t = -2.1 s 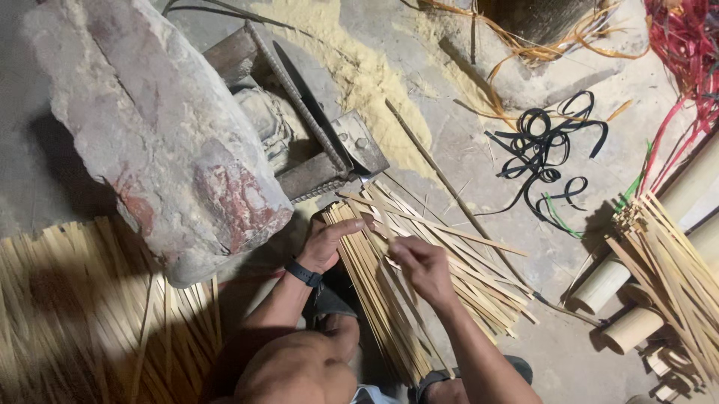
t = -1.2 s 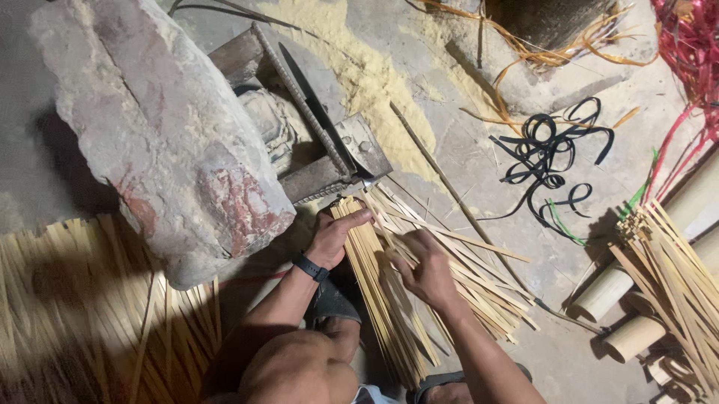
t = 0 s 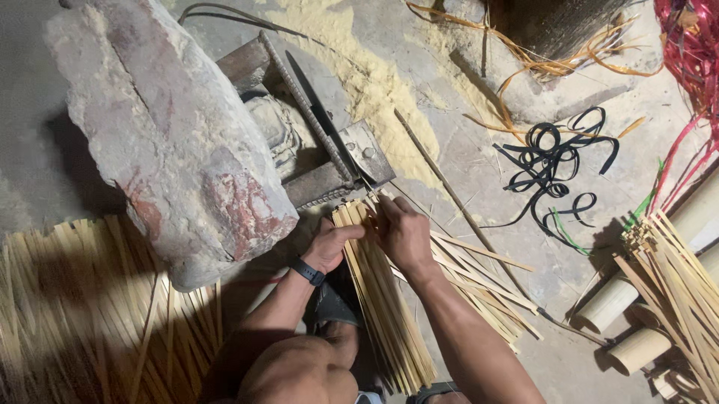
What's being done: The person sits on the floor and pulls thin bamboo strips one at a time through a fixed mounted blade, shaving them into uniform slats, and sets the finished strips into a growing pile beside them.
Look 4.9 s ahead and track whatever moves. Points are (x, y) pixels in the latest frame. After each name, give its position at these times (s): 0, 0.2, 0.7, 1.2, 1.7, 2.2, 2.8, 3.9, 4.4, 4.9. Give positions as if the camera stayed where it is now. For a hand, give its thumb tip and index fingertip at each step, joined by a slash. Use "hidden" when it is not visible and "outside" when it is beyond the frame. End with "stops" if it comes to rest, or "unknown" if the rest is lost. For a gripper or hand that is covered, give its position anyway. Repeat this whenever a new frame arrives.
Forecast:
left hand: (362, 230)/(364, 218) (365, 229)/(366, 225) (371, 226)/(374, 215) (363, 221)/(369, 217) (361, 218)/(368, 214) (369, 215)/(377, 213) (363, 222)/(332, 217) (364, 220)/(365, 211) (372, 215)/(379, 219) (362, 220)/(366, 215)
right hand: (377, 216)/(379, 202) (392, 225)/(392, 208) (390, 259)/(390, 247) (392, 252)/(385, 246) (384, 216)/(385, 201) (399, 250)/(399, 235) (400, 241)/(401, 221) (382, 212)/(385, 205) (396, 242)/(390, 236) (380, 218)/(381, 204)

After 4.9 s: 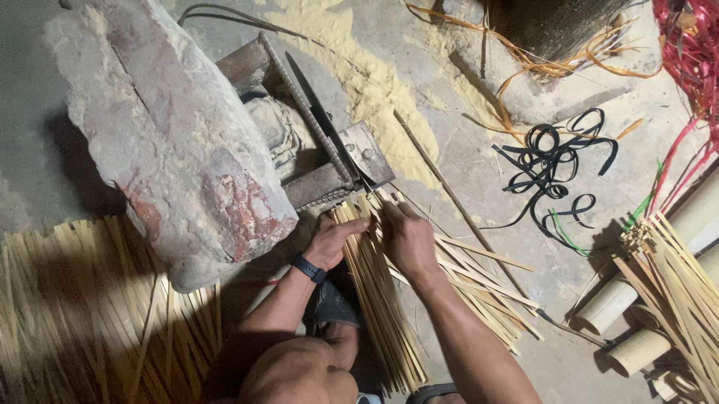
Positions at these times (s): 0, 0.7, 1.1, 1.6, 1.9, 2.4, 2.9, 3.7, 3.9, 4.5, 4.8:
bundle of thin bamboo strips: (379, 292) (397, 283) (398, 286) stops
left hand: (363, 224)/(367, 219) (369, 213)/(378, 217) (372, 214)/(377, 209) (372, 219)/(379, 217) (373, 219)/(377, 218) (367, 224)/(370, 207) (378, 224)/(377, 215) (375, 224)/(373, 215) (373, 223)/(357, 216) (373, 223)/(377, 215) (370, 217)/(369, 210)
right hand: (382, 223)/(383, 210) (408, 235)/(404, 230) (389, 213)/(391, 206) (400, 230)/(396, 213) (406, 231)/(403, 211) (398, 233)/(395, 208) (399, 262)/(403, 243) (406, 235)/(401, 226) (390, 222)/(389, 215) (404, 233)/(402, 223) (386, 221)/(389, 209)

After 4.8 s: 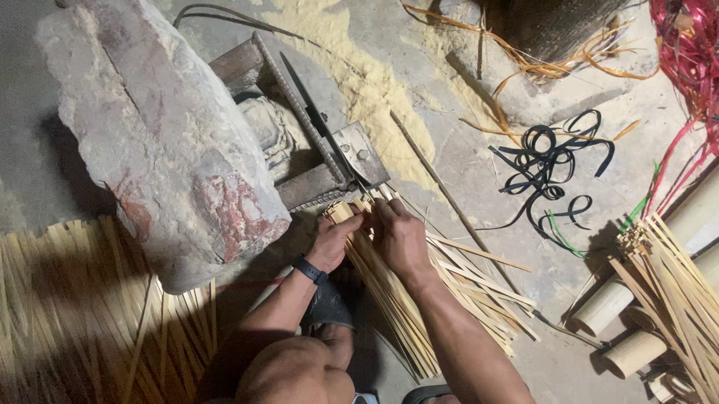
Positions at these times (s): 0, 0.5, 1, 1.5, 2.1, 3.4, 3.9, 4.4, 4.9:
left hand: (358, 216)/(358, 209) (363, 224)/(363, 213) (364, 226)/(362, 215) (361, 226)/(363, 220) (360, 226)/(363, 219) (362, 220)/(357, 215) (363, 228)/(366, 214) (354, 245)/(366, 208) (361, 225)/(365, 215)
right hand: (373, 220)/(376, 208) (391, 237)/(391, 222) (395, 242)/(393, 228) (409, 246)/(408, 240) (399, 234)/(395, 230) (378, 225)/(379, 218) (389, 256)/(387, 254) (402, 244)/(397, 239) (374, 216)/(377, 221)

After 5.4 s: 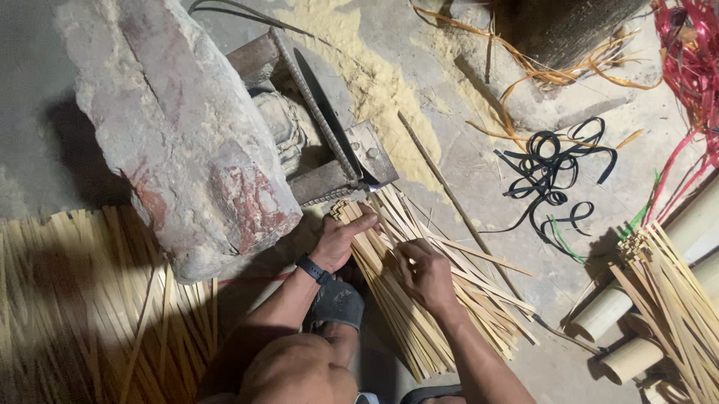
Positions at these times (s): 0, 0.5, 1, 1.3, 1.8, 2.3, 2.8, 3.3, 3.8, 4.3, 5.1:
left hand: (370, 221)/(372, 214) (363, 230)/(369, 204) (368, 225)/(370, 218) (364, 220)/(346, 215) (369, 222)/(372, 207) (357, 234)/(366, 206) (376, 229)/(377, 215) (368, 224)/(372, 212) (362, 216)/(363, 207) (366, 220)/(371, 209) (367, 215)/(374, 212)
right hand: (398, 254)/(395, 243) (387, 224)/(386, 202) (401, 249)/(397, 236) (382, 215)/(384, 201) (402, 246)/(399, 231) (404, 238)/(405, 218) (391, 257)/(394, 248) (399, 243)/(397, 237) (378, 211)/(381, 216) (400, 236)/(398, 227) (400, 233)/(398, 222)

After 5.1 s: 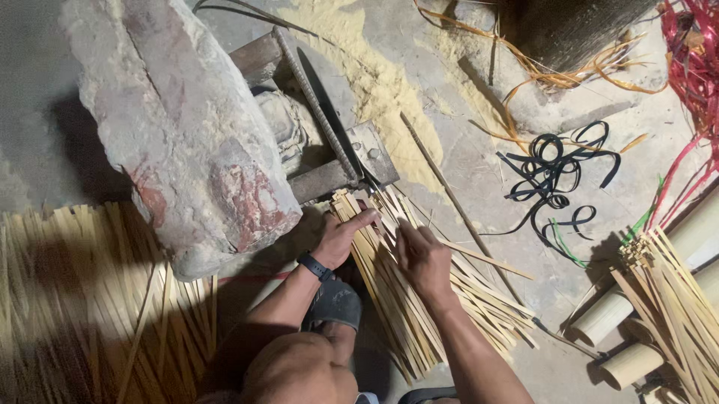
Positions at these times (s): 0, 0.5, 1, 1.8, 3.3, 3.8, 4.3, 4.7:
left hand: (369, 216)/(375, 213) (373, 215)/(344, 214) (367, 218)/(369, 207) (368, 216)/(370, 209) (363, 225)/(366, 208) (374, 224)/(373, 218) (367, 220)/(378, 216) (367, 215)/(368, 210)
right hand: (401, 234)/(399, 224) (402, 242)/(406, 225) (381, 215)/(383, 197) (389, 222)/(388, 202) (388, 224)/(384, 207) (394, 250)/(392, 241) (403, 238)/(402, 229) (395, 227)/(393, 210)

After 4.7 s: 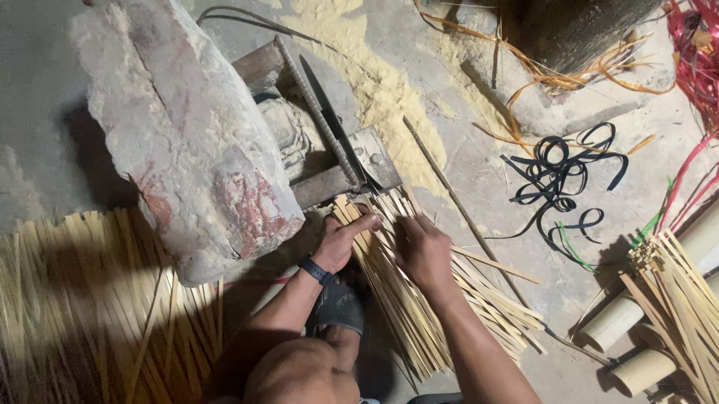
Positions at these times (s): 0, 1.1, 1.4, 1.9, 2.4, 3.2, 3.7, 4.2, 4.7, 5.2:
left hand: (370, 220)/(372, 214) (373, 225)/(378, 211) (370, 224)/(348, 219) (370, 226)/(378, 219) (366, 230)/(376, 222) (365, 217)/(369, 213) (373, 225)/(376, 212) (362, 240)/(371, 216) (371, 220)/(344, 220) (376, 223)/(380, 222)
right hand: (398, 232)/(396, 216) (402, 234)/(401, 220) (390, 230)/(394, 209) (404, 257)/(398, 259) (405, 257)/(395, 257) (384, 212)/(384, 200) (404, 234)/(400, 221) (400, 260)/(407, 236) (411, 243)/(404, 227) (408, 245)/(408, 227)

